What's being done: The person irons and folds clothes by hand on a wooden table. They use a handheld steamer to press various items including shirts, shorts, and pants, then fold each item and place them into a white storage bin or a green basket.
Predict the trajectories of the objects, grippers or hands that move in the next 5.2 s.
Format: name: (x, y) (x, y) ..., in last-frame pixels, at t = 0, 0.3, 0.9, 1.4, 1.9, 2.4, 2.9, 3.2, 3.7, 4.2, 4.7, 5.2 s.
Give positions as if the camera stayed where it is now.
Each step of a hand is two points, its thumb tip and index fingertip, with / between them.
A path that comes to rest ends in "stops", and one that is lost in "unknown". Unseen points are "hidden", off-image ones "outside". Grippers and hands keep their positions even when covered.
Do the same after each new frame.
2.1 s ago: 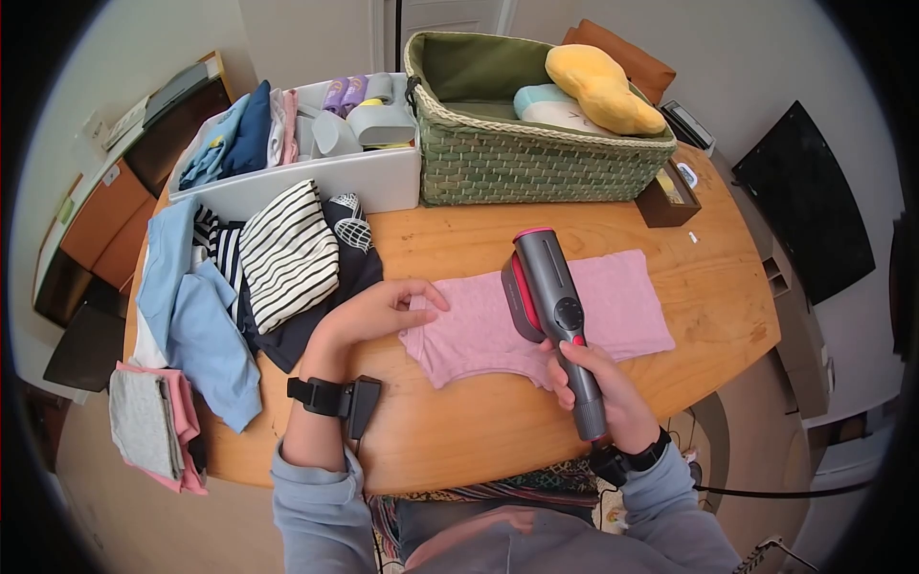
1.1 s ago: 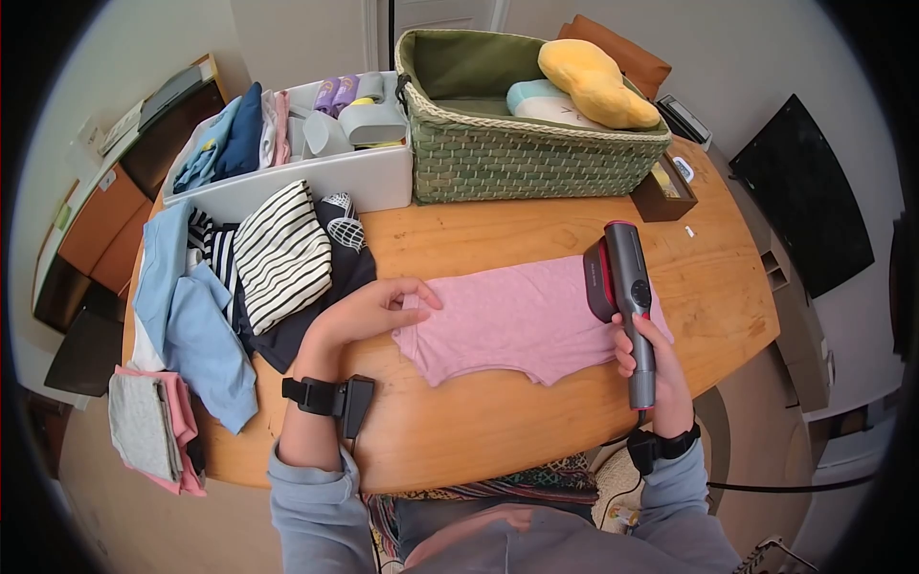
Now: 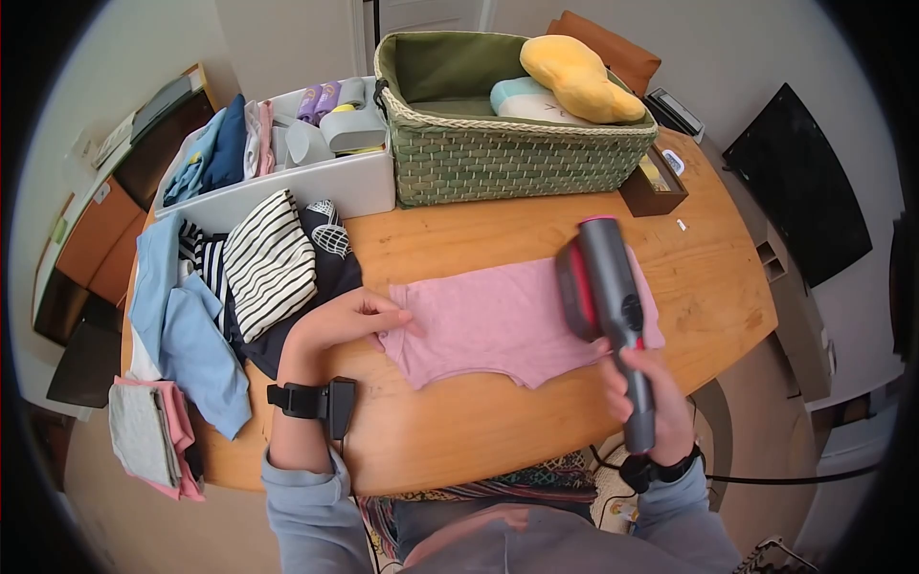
gray and pink handheld steamer: (615, 307) (482, 354) (471, 362) (499, 357) (531, 359) (610, 339) (667, 326) (685, 322) (575, 325) (479, 344) (555, 319) (628, 310)
pink shirt: (517, 319) (525, 316) (521, 320) (528, 318) (550, 309) (527, 314) (529, 312) (529, 313) (507, 319) (524, 314) (496, 322) (524, 316)
left hand: (408, 319)/(417, 333) (406, 326)/(408, 339) (408, 338)/(406, 333) stops
right hand: (635, 343)/(611, 343) (501, 401)/(481, 397) (486, 407)/(467, 398) (516, 398)/(487, 397) (539, 414)/(522, 397) (619, 381)/(600, 372) (674, 356)/(656, 350) (689, 345)/(676, 341) (591, 377)/(570, 365) (488, 396)/(473, 385) (562, 362)/(546, 355) (636, 340)/(617, 336)

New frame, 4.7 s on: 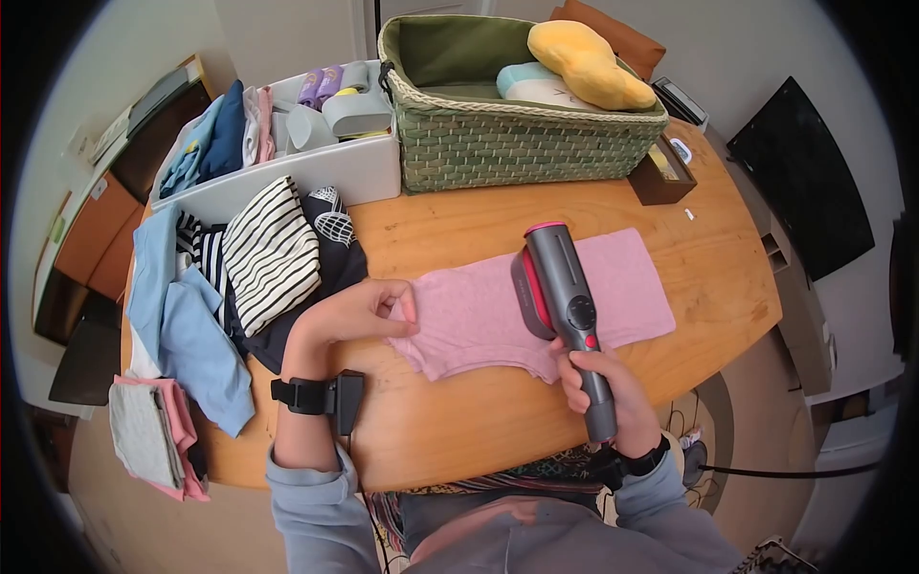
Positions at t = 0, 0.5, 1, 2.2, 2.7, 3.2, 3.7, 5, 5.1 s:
gray and pink handheld steamer: (567, 309) (639, 300) (680, 299) (723, 289) stops
pink shirt: (507, 311) (536, 306) (539, 303) (542, 285) (523, 290) (578, 303) (546, 299) (562, 302) (580, 302)
left hand: (414, 332)/(410, 325) (415, 332)/(409, 324) (414, 332)/(408, 325) (417, 294)/(411, 243) (386, 272)/(396, 240) (582, 279)/(588, 243) (506, 291)/(480, 248) (577, 287)/(576, 227) (585, 284)/(581, 230)
right hand: (576, 354)/(559, 346) (649, 331)/(630, 326) (686, 324)/(671, 319) (693, 299)/(698, 277) (559, 237)/(524, 242) (563, 224)/(536, 226) (535, 259)/(530, 242) (565, 231)/(530, 232) (589, 221)/(559, 222)

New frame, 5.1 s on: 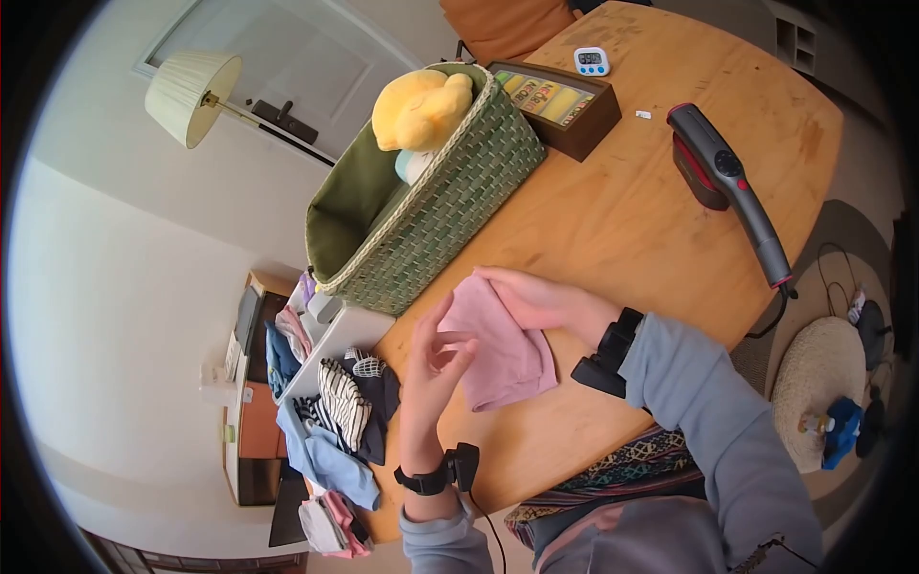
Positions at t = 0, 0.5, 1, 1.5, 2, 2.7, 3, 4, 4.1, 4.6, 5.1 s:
pink shirt: (501, 349) (504, 340) (490, 336) (483, 359) (485, 351) (480, 337) (483, 348) (304, 515) (294, 520) (315, 521) (315, 516)
left hand: (473, 345)/(450, 302) (474, 344)/(452, 324) (454, 323)/(445, 299) (462, 328)/(448, 302) (451, 377)/(460, 347) (443, 359)/(438, 343) (455, 362)/(446, 340) (285, 516)/(275, 500) (270, 523)/(264, 509) (282, 514)/(262, 504) (311, 500)/(298, 488)
right hand: (476, 272)/(454, 293) (488, 293)/(480, 290) (488, 272)/(484, 260) (472, 301)/(468, 318) (480, 306)/(469, 299) (483, 289)/(474, 285) (487, 324)/(464, 303) (477, 318)/(468, 317) (478, 316)/(469, 317) stops

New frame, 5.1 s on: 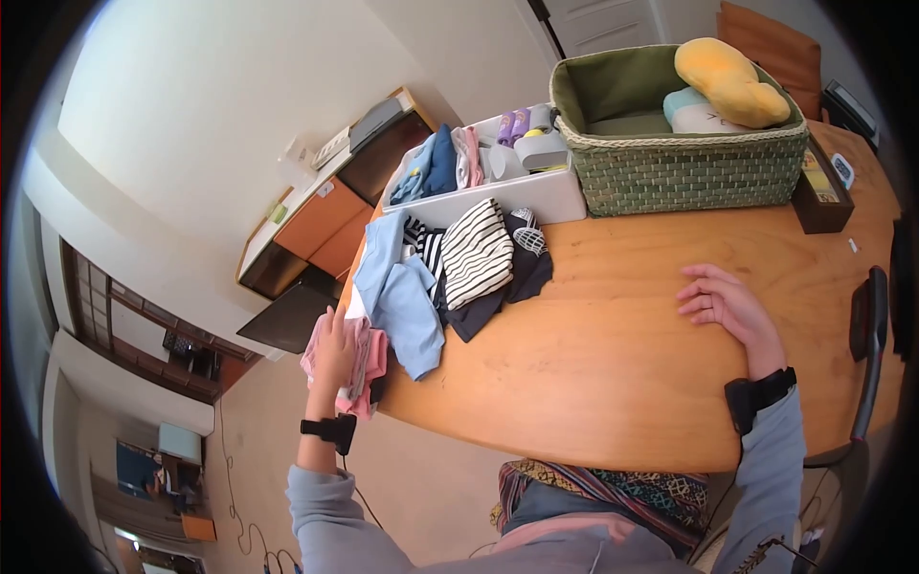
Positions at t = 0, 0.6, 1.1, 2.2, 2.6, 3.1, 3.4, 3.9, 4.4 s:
white shirt with thin dark stripes: (477, 253) (480, 234) (618, 260) (649, 268) (670, 274) (699, 281) (694, 288) (694, 297) (701, 337)
left hand: (351, 330)/(345, 309) (479, 272)/(481, 239) (578, 233)/(588, 216) (549, 249)/(551, 238) (551, 240)/(553, 226) (601, 263)/(590, 243) (594, 261)/(588, 253) (557, 315)/(582, 328) (580, 251)/(582, 234)
right hand: (704, 280)/(688, 272) (705, 279)/(689, 273) (701, 272)/(677, 271) (716, 275)/(704, 262) (768, 255)/(756, 252) (801, 256)/(808, 239) (777, 257)/(775, 243) (814, 329)/(818, 321) (795, 349)/(794, 327)

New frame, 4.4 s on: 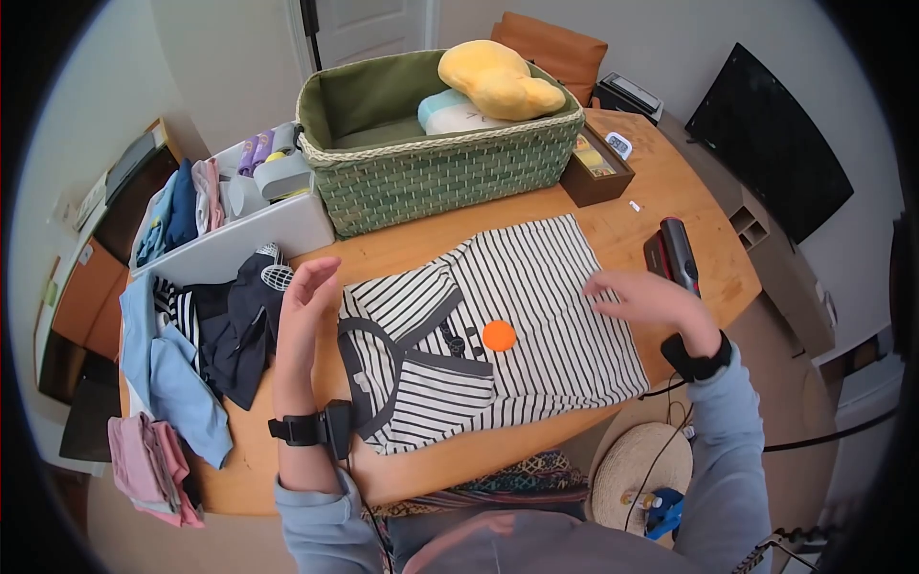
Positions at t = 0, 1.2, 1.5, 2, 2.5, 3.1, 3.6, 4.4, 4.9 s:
white shirt with thin dark stripes: (491, 331) (481, 337) (479, 339) (479, 341) (479, 342) (480, 345) (488, 343) (497, 356) (499, 363)
left hand: (335, 281)/(335, 261) (369, 307)/(371, 286) (370, 307)/(372, 285) (369, 307)/(370, 287) (368, 307)/(370, 288) (368, 304)/(370, 284) (381, 292)/(373, 274) (397, 417)/(404, 412) (424, 440)/(435, 410)
right hand: (601, 312)/(591, 294) (501, 346)/(503, 327) (499, 343)/(500, 328) (504, 342)/(504, 329) (499, 349)/(505, 321) (499, 346)/(504, 323) (543, 238)/(530, 219) (637, 341)/(637, 337) (620, 383)/(612, 361)

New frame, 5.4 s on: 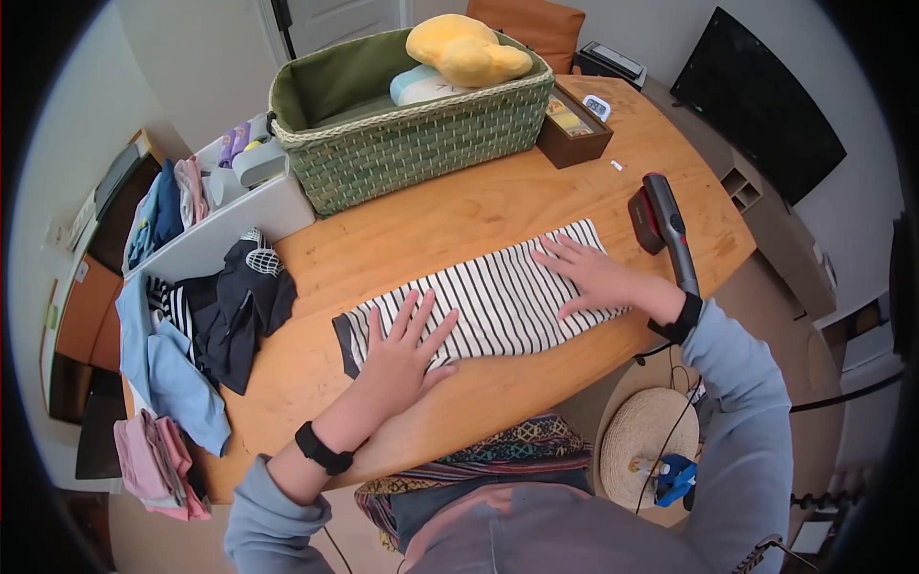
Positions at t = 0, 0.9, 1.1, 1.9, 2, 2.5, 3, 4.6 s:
gray and pink handheld steamer: (665, 227) (663, 226) (643, 211) (417, 368) (417, 367) (418, 369) (431, 364) (571, 290)
white shirt with thin dark stripes: (484, 304) (473, 313) (463, 320) (453, 322) (453, 321) (455, 321) (461, 319) hidden
left hand: (452, 371)/(454, 315) (365, 337)/(358, 328) (360, 344)/(360, 335) (353, 358)/(361, 344) (353, 357)/(361, 344) (355, 354)/(361, 344) (354, 355)/(356, 350) unknown
right hand: (563, 317)/(538, 253) (662, 247)/(662, 250) (646, 241)/(646, 239) (429, 427)/(427, 405) (425, 427)/(423, 406) (423, 421)/(415, 406) (433, 417)/(426, 400) (579, 322)/(566, 320)

